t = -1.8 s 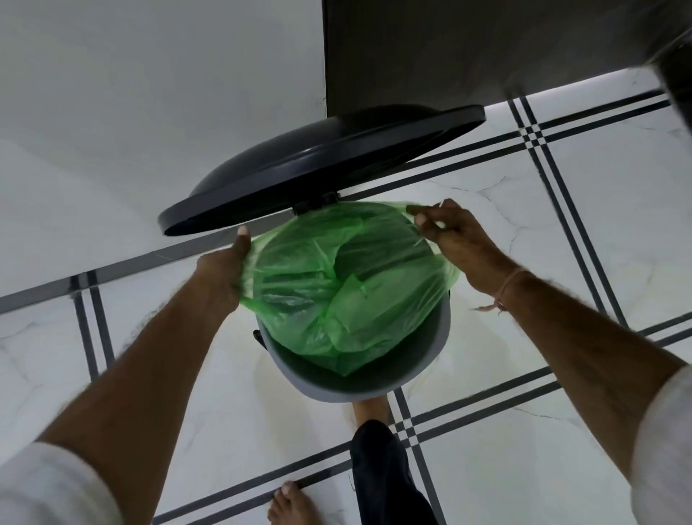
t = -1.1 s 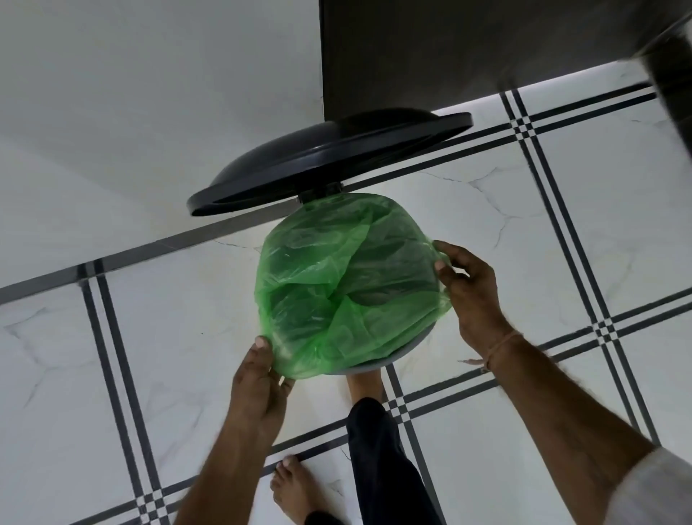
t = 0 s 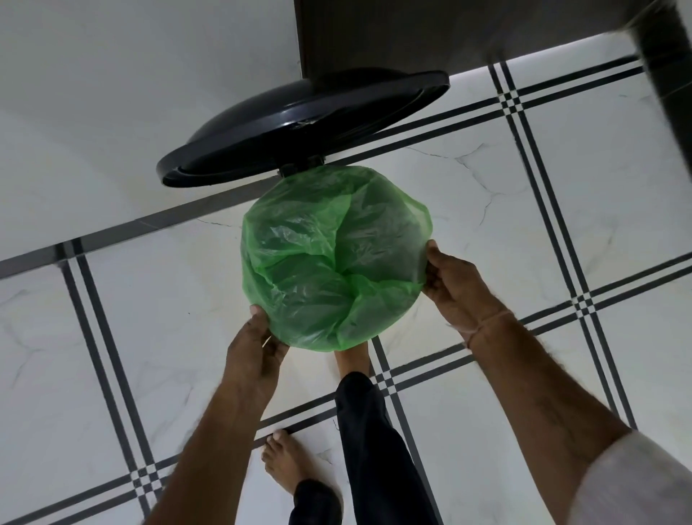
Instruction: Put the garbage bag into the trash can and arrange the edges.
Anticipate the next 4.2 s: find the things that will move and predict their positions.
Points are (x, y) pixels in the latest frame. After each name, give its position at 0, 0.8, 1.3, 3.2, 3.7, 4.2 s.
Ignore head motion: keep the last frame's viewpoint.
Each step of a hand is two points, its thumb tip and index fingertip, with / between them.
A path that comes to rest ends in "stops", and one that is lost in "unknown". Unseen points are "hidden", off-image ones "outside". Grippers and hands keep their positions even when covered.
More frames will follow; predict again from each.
left hand: (262, 303)/(277, 306) (262, 304)/(270, 303) (243, 297)/(274, 293) (249, 289)/(271, 286) stops
right hand: (425, 245)/(414, 252) (419, 243)/(410, 248) (424, 240)/(405, 247) (303, 293)/(318, 264) unknown

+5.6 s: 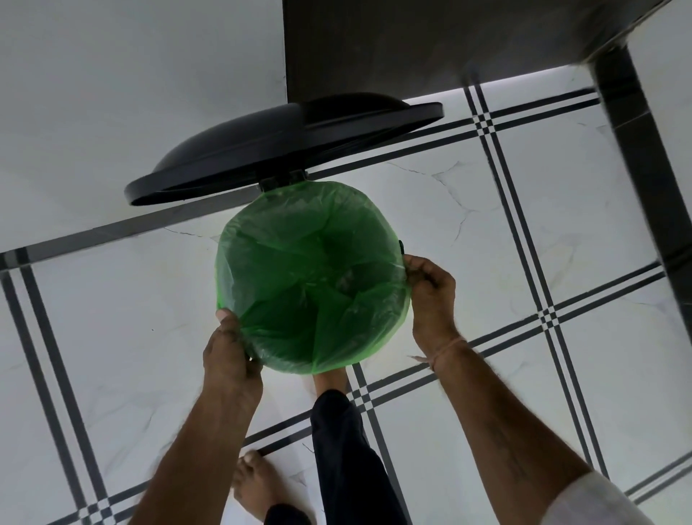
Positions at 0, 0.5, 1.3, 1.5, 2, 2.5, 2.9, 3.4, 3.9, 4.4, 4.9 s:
left hand: (228, 304)/(247, 304) (234, 327)/(253, 319) (257, 342)/(265, 343) (253, 344)/(267, 337) (280, 356)/(288, 334) (265, 345)/(273, 330) (231, 314)/(222, 315) (230, 204)/(235, 226) (188, 221)/(199, 243) (208, 317)/(231, 314) (251, 342)/(269, 342)
right hand: (408, 273)/(396, 265) (398, 286)/(394, 283) (410, 287)/(398, 291) (403, 279)/(388, 283) (385, 312)/(372, 306) (392, 316)/(379, 313) (407, 256)/(383, 265) (360, 176)/(359, 193) (402, 182)/(403, 193) (416, 269)/(395, 285) (395, 308)/(378, 309)

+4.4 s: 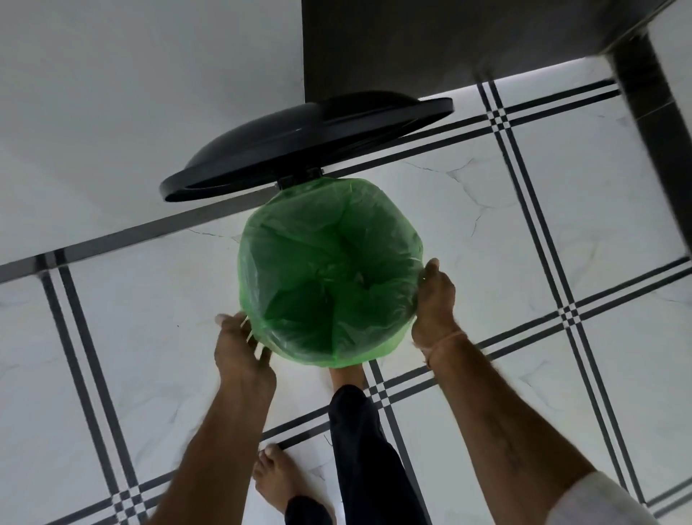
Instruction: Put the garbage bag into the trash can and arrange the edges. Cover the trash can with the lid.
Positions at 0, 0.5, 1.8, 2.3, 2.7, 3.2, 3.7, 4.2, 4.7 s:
green garbage bag: (330, 272) (335, 270) (331, 269) (330, 270) (331, 271) (332, 270) (352, 335) stops
black trash can lid: (306, 143) (306, 143) (306, 143) (306, 143) (306, 143) (306, 143) (322, 144) (331, 256) (337, 276)
left hand: (232, 311)/(254, 308) (273, 334)/(290, 335) (266, 320)/(267, 321) (257, 316)/(275, 317) (247, 321)/(263, 319) (246, 319)/(269, 320) (168, 126)/(189, 154) (327, 311)/(247, 286) (336, 338)/(267, 310)
right hand: (433, 264)/(412, 279) (412, 302)/(395, 304) (420, 279)/(412, 278) (415, 264)/(404, 268) (431, 263)/(422, 272) (436, 255)/(411, 272) (452, 66)/(432, 66) (390, 287)/(419, 229) (386, 320)/(409, 266)

